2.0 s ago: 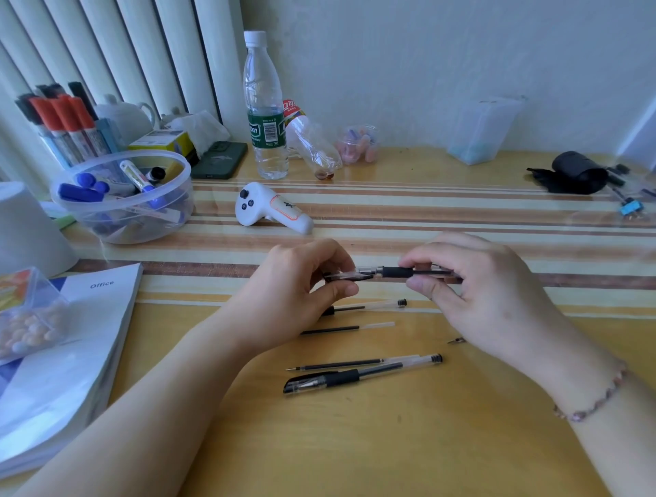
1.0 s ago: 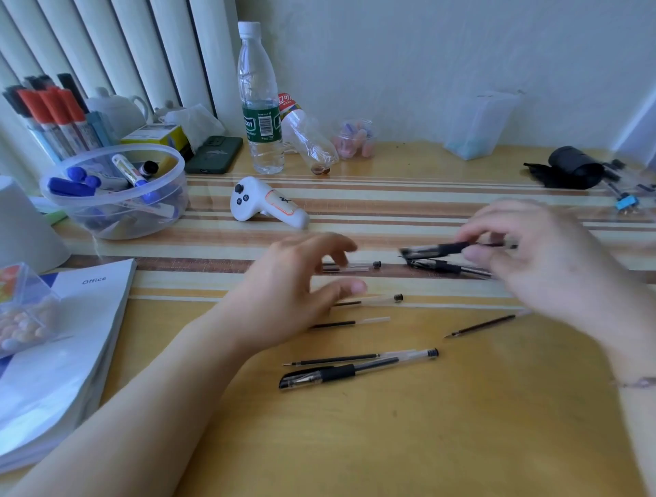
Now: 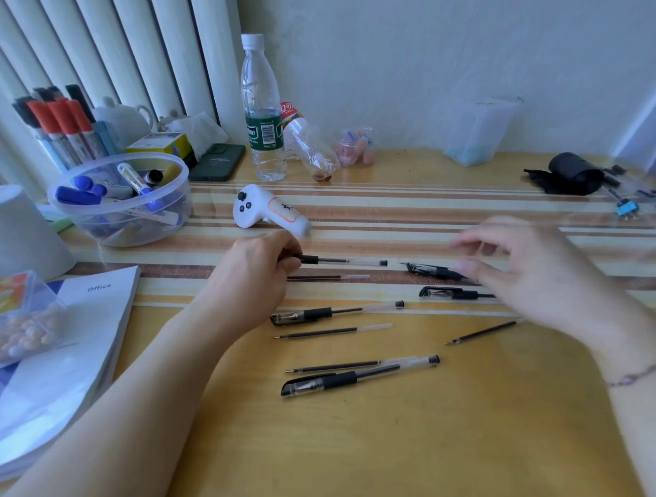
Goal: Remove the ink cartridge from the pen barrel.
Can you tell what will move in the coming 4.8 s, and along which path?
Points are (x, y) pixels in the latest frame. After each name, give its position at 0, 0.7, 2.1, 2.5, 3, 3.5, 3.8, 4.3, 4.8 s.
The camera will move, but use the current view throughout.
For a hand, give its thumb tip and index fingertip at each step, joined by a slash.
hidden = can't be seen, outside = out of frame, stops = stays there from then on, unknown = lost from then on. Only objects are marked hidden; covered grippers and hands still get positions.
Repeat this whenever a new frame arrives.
clear gel pen with black grip: (328, 261) (375, 295) (412, 274) (450, 259) (457, 262) (431, 254) (400, 273) (410, 252) (418, 261)
black ink cartridge: hidden hidden hidden (360, 256) (388, 258) (375, 248) (339, 278) stops
black ink cartridge: (323, 278) (323, 278) (323, 278) (323, 278) (323, 278) (320, 280) (300, 222) (327, 248) (336, 258)
pen cap with black clip: hidden hidden (308, 268) (281, 249) (292, 255) hidden hidden hidden hidden
left hand: (292, 255)/(300, 254) (362, 296)/(371, 299) (344, 255)/(339, 289) (311, 251)/(314, 267) (323, 255)/(327, 264) (296, 266)/(297, 268) (260, 226)/(265, 227) (288, 243)/(296, 250) (297, 251)/(303, 259)
right hand: (452, 261)/(444, 248) (381, 291)/(374, 303) (390, 288)/(410, 273) (455, 263)/(457, 263) (420, 265)/(417, 268) (407, 252)/(405, 250) (371, 277)/(369, 273) (404, 251)/(393, 248) (398, 261)/(384, 252)

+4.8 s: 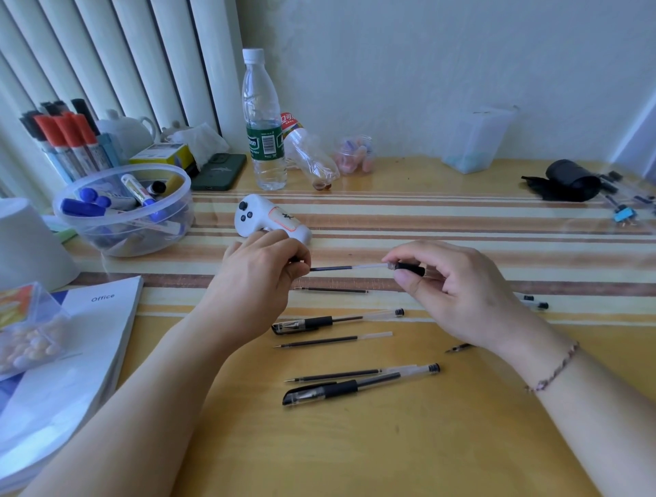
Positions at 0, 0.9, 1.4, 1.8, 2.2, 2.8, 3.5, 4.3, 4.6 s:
clear gel pen with black grip: (417, 270) (411, 264) (409, 269) (405, 278) (405, 275) (402, 282) (387, 293) (408, 272) (400, 275)
black ink cartridge: (336, 267) (363, 237) (365, 260) (352, 273) (359, 270) hidden hidden hidden hidden
pen cap with black clip: hidden hidden (293, 267) (304, 276) (302, 274) (311, 283) hidden hidden (319, 281)
left hand: (298, 260)/(304, 268) (327, 238)/(322, 239) (346, 262)/(335, 253) (361, 275)/(349, 263) (358, 273)/(345, 264) (367, 283)/(352, 276) (365, 291)/(353, 283) (316, 269)/(339, 243) (336, 288)/(341, 275)
right hand: (397, 271)/(383, 261) (394, 266)/(388, 255) (392, 270)/(382, 255) (382, 281)/(373, 263) (386, 277)/(376, 262) (384, 282)/(373, 266) (375, 292)/(378, 295) (404, 282)/(399, 269) (402, 280)/(393, 267)

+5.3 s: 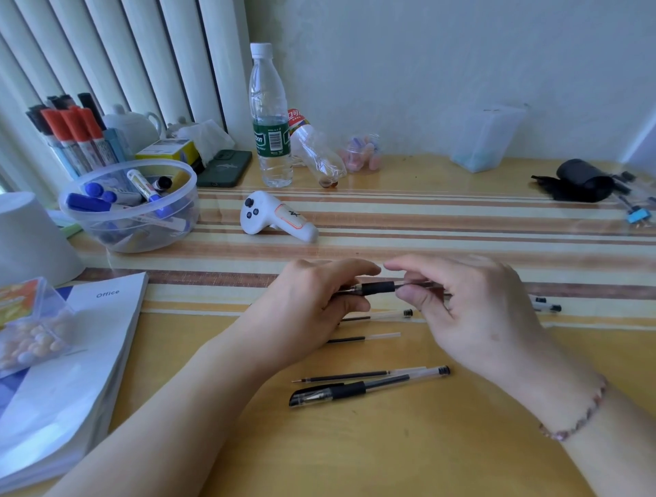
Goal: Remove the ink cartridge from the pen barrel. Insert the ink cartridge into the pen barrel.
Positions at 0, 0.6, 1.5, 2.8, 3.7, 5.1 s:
clear gel pen with black grip: (534, 299) (534, 299) (431, 274) (419, 291) (493, 261) (486, 261)
clear gel pen with black grip: (402, 287) (326, 262) (357, 271) stops
black ink cartridge: hidden hidden hidden hidden (400, 267) (456, 264)
pen cap with black clip: hidden (430, 277) (382, 274) hidden (319, 264) (324, 285)
pen cap with black clip: (348, 290) (288, 260) (277, 278) hidden hidden hidden
left hand: (365, 299)/(377, 265) (298, 263)/(311, 255) (398, 291)/(386, 250) (376, 281)/(349, 308) (352, 266)/(353, 280) (366, 295)/(363, 290)
right hand: (401, 290)/(388, 264) (483, 253)/(476, 245) (429, 271)/(423, 274) (395, 293)/(391, 288) (434, 272)/(422, 258) (471, 266)/(472, 271)

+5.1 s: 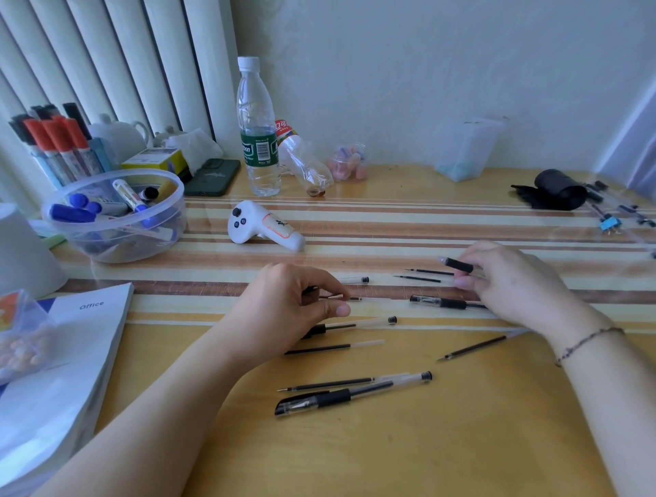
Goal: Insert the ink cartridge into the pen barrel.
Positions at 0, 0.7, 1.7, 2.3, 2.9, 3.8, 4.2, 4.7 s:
clear gel pen with black grip: (466, 268) (449, 274) (456, 247) (457, 249) (458, 251) (397, 306) (395, 306) (399, 297)
black ink cartridge: (425, 279) (385, 278) (362, 253) (363, 262) (363, 258) hidden hidden hidden
pen cap with black clip: (310, 294) (306, 279) (283, 267) (287, 270) (285, 269) (324, 307) (319, 301) (322, 295)
left hand: (351, 304)/(347, 298) (362, 282)/(364, 275) (332, 259)/(333, 268) (332, 265)/(332, 279) (333, 263)/(333, 278) (367, 310)/(359, 295) (365, 308)/(353, 296) (363, 290)/(364, 272)
right hand: (453, 274)/(454, 278) (431, 279)/(424, 287) (460, 233)/(453, 262) (462, 236)/(455, 269) (463, 242)/(460, 272) (397, 292)/(376, 272) (382, 318)/(363, 273) (391, 305)/(380, 288)

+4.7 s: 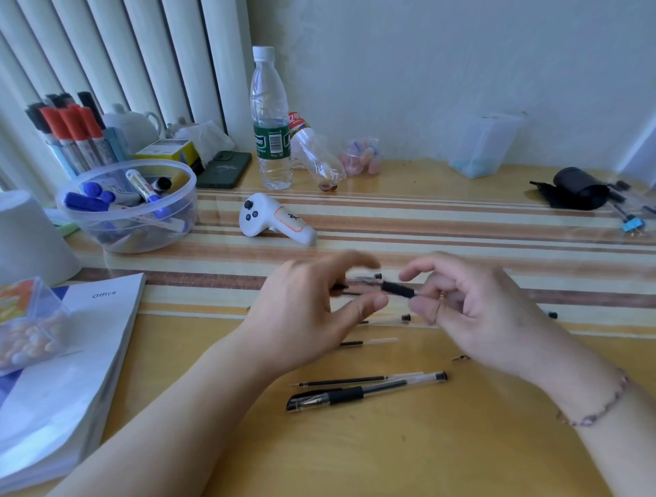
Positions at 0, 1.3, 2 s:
clear gel pen with black grip: (415, 294) (417, 290) (467, 268)
pen cap with black clip: (336, 290) (362, 287) (429, 264)
left hand: (379, 287)/(379, 268) (373, 292)/(380, 284) (359, 280)/(356, 259)
right hand: (407, 303)/(396, 284) (412, 288)/(401, 279) (463, 264)/(461, 261)

